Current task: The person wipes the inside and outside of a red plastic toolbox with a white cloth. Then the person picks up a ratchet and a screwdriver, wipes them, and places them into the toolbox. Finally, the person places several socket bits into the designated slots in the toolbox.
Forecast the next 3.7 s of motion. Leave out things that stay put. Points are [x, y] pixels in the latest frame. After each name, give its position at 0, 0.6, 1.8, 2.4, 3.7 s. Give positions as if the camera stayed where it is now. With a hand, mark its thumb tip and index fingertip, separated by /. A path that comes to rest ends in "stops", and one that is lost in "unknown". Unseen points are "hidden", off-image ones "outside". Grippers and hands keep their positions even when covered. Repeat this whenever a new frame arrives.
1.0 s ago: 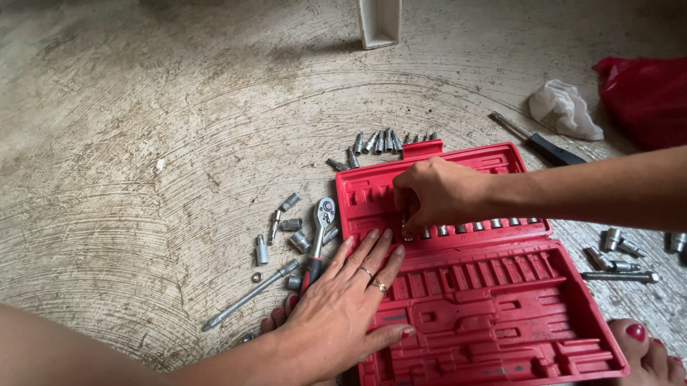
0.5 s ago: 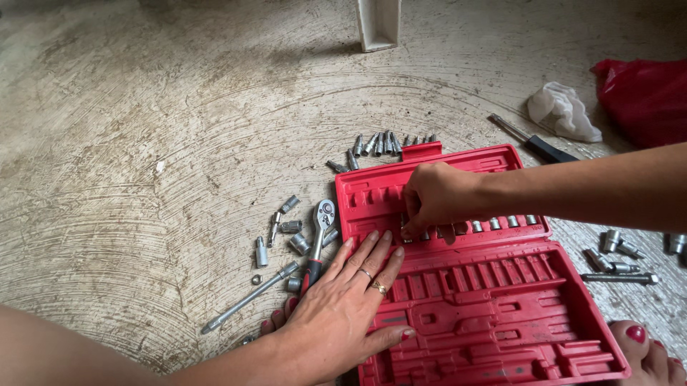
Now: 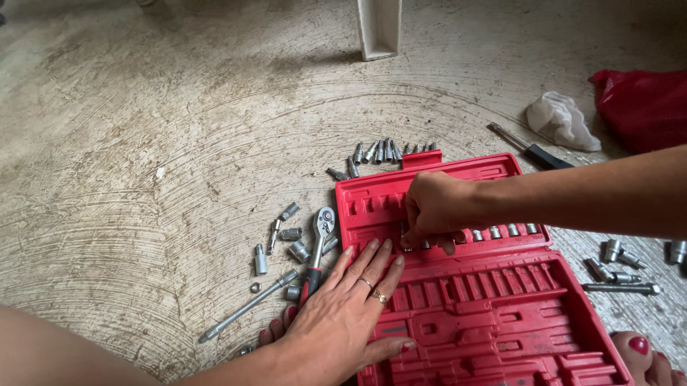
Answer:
right hand: [406, 246]/[423, 241] [407, 247]/[425, 242] [412, 227]/[430, 224] [439, 143]/[436, 139] [434, 146]/[439, 145]

